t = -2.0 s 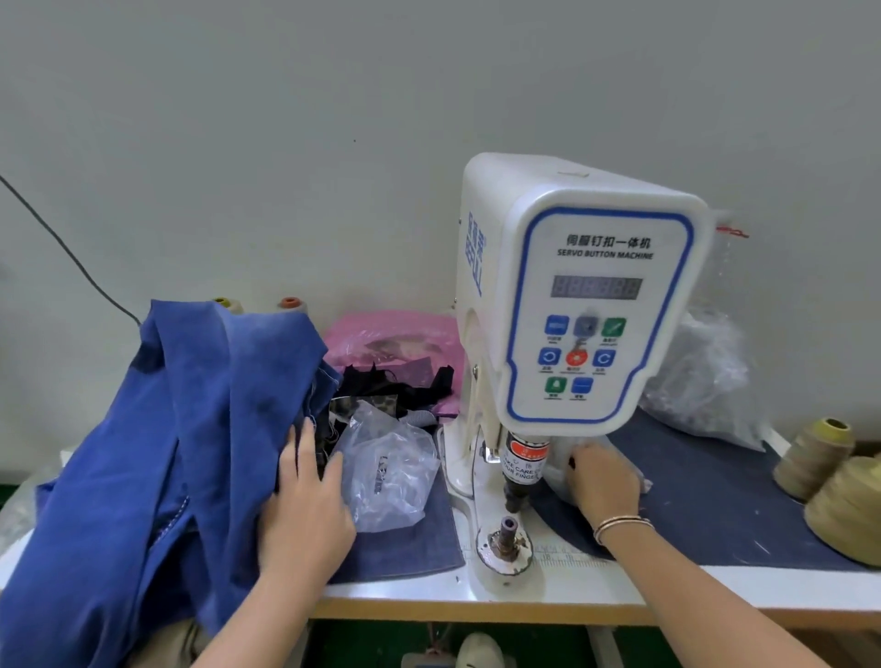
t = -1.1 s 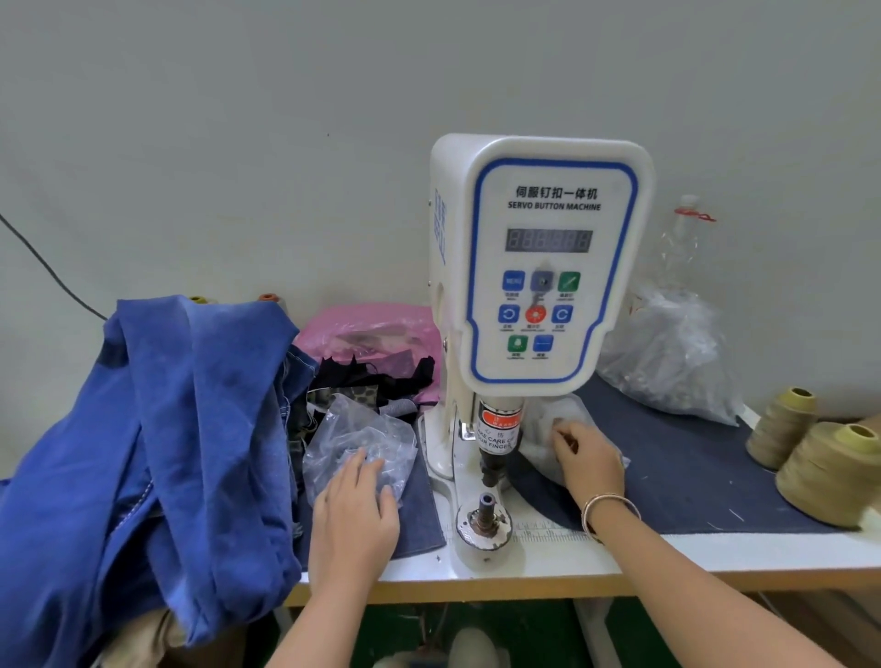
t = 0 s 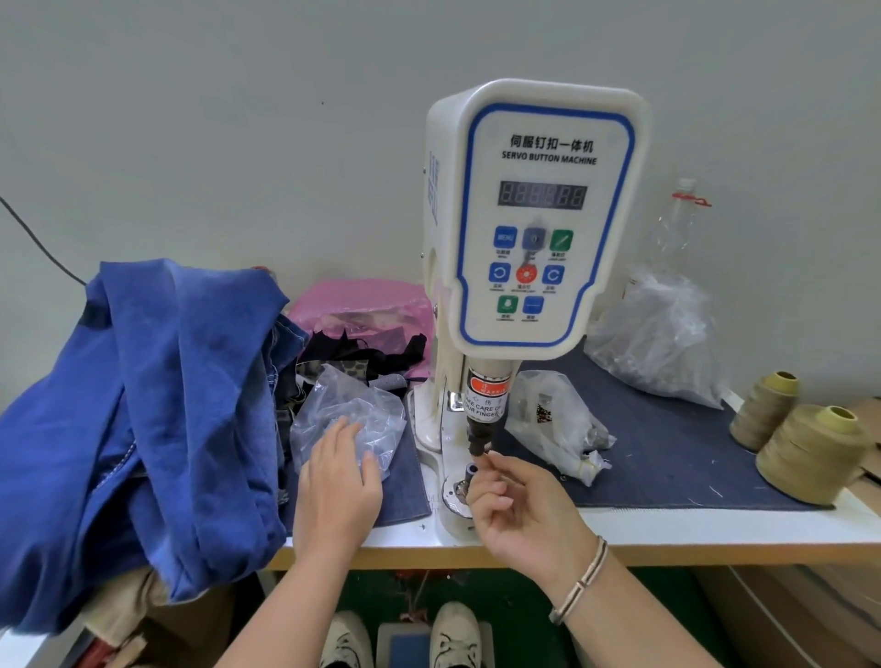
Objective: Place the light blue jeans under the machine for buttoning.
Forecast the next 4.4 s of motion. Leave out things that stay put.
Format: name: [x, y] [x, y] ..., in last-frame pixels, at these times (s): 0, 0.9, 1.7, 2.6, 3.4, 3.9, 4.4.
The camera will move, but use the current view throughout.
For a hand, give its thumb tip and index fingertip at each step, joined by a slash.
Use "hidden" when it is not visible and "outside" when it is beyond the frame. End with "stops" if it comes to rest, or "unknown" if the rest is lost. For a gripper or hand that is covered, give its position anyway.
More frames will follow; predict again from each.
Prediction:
left hand: [365, 449]/[357, 420] [339, 431]/[343, 432] [351, 411]/[352, 416] [468, 467]/[466, 483] unknown
right hand: [482, 455]/[473, 461] [520, 437]/[505, 441] [519, 436]/[507, 440] [472, 477]/[462, 463] unknown

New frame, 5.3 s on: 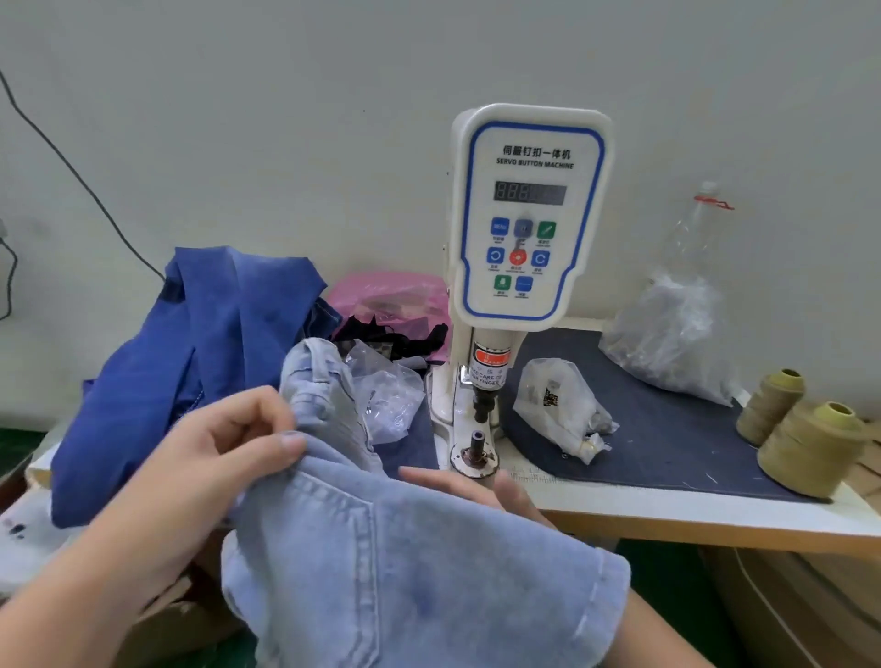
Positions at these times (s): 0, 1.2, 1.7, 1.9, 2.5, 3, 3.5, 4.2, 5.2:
light blue jeans: hidden [447, 527] [518, 529] [587, 526] [445, 539] [395, 548] [511, 544] [470, 556] [477, 523]

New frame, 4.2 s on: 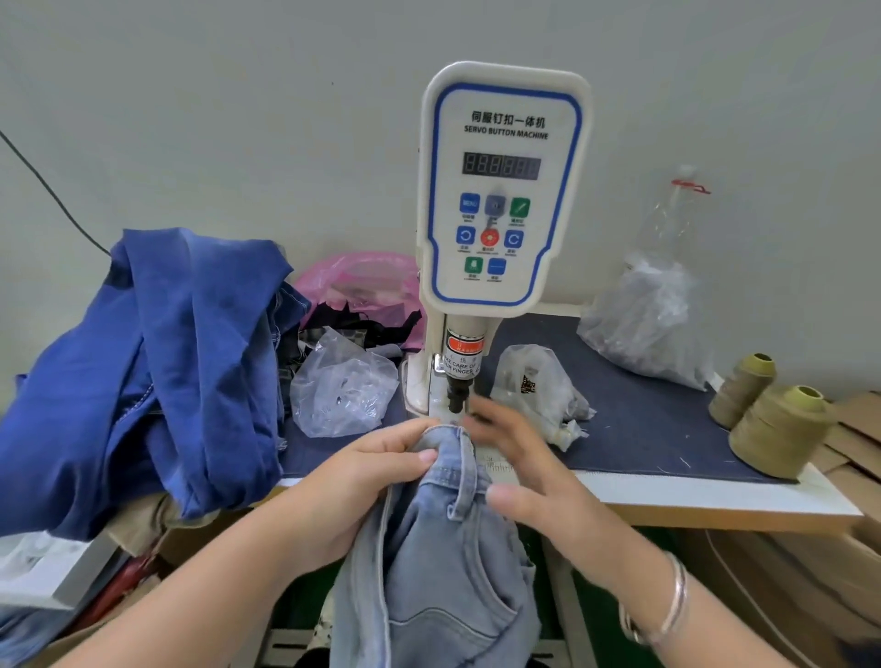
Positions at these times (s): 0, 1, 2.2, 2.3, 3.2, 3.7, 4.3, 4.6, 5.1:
light blue jeans: [438, 558] [451, 516] [445, 524] [445, 523] [443, 520] [416, 527] [418, 520] [417, 522] [418, 533]
left hand: [440, 455]/[471, 449] [437, 409]/[437, 432] [442, 421]/[450, 436] [443, 421]/[452, 435] [443, 422]/[455, 430] [424, 439]/[422, 453] [418, 446]/[407, 456] stops
right hand: [470, 499]/[449, 428] [469, 399]/[458, 419] [475, 403]/[453, 417] [475, 403]/[453, 415] [474, 404]/[451, 409] [534, 380]/[522, 390] [532, 387]/[528, 388] [534, 390]/[536, 395] [473, 428]/[475, 444]

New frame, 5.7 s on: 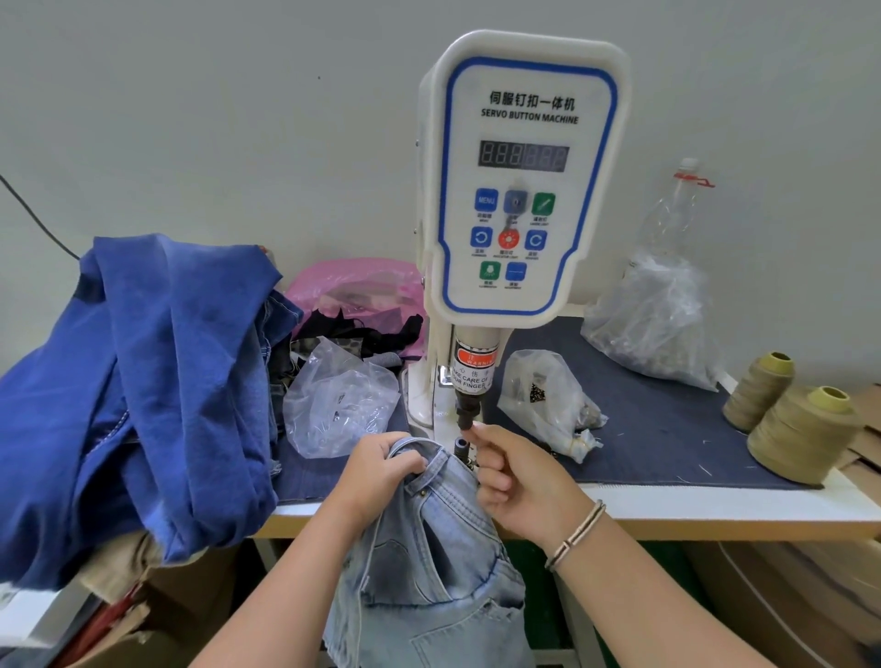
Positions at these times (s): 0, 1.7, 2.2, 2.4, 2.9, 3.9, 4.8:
light blue jeans: [427, 565] [407, 588] [428, 569] [426, 569] [426, 565] [446, 534] [457, 525]
left hand: [425, 463]/[412, 473] [405, 459]/[421, 439] [426, 471]/[414, 477] [426, 469]/[416, 475] [427, 469]/[414, 478] [429, 419]/[439, 430] [418, 415]/[426, 424]
right hand: [466, 431]/[456, 439] [335, 388]/[335, 392] [465, 440]/[463, 443] [464, 436]/[463, 439] [464, 434]/[461, 430] [488, 469]/[469, 469] [470, 390]/[473, 399]

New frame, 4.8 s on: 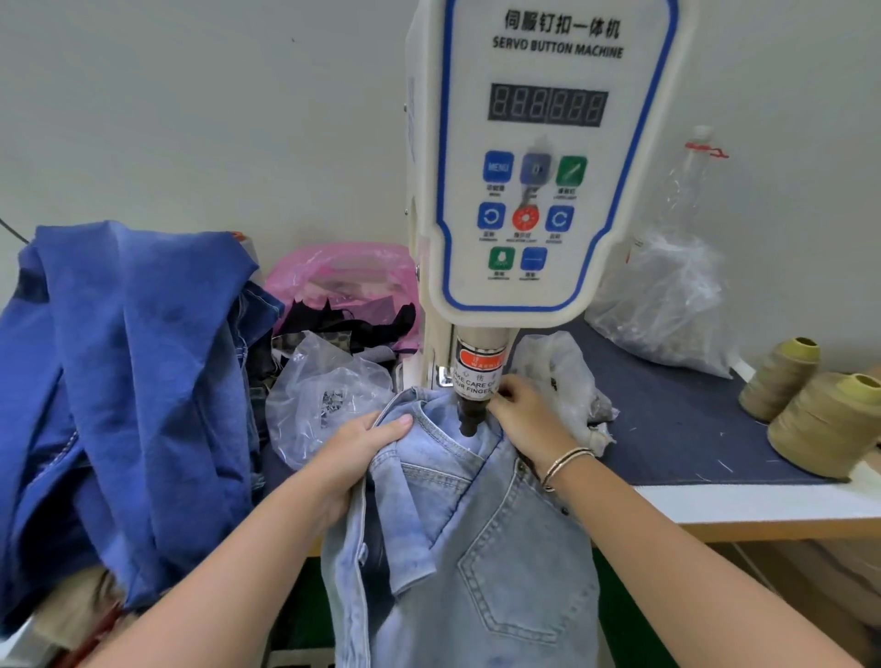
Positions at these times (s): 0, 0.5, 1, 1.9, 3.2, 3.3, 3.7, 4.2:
light blue jeans: [461, 537] [457, 542] [457, 545] [453, 554] [441, 578] stops
left hand: [415, 418]/[425, 427] [409, 416]/[416, 420] [406, 414]/[413, 420] [403, 420]/[431, 442] [439, 457]/[400, 489] [438, 462]/[399, 488] [437, 454]/[398, 487] [437, 451]/[401, 483]
right hand: [472, 387]/[475, 397] [481, 431]/[484, 395] [489, 419]/[488, 388] [489, 462]/[474, 418] [552, 380]/[545, 391] [553, 381]/[546, 395] [554, 387]/[547, 397] [504, 418]/[503, 428]

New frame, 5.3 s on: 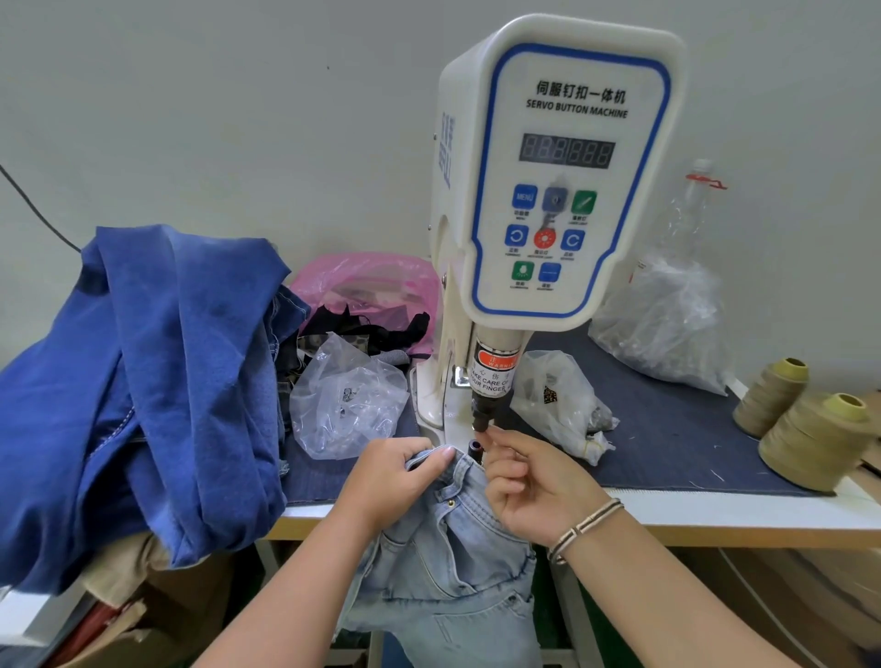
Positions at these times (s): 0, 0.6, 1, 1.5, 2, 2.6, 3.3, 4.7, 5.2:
light blue jeans: [445, 572] [445, 575] [420, 584] [416, 584] [413, 583] [417, 583] [428, 579] [435, 585] [452, 580]
small metal rivet cap: [450, 503] [450, 502] hidden hidden hidden hidden hidden hidden [461, 523]
small metal rivet tack: hidden hidden hidden hidden hidden hidden [376, 389] [382, 430] [474, 438]
left hand: [451, 449]/[412, 477] [449, 447]/[417, 476] [429, 500]/[424, 530] unknown
right hand: [478, 431]/[471, 436] [478, 431]/[471, 437] [384, 456]/[365, 444] [350, 411]/[349, 404] [347, 410]/[338, 400] [344, 397]/[337, 389] [379, 389]/[381, 384] [381, 437]/[384, 431] [471, 439]/[472, 442]

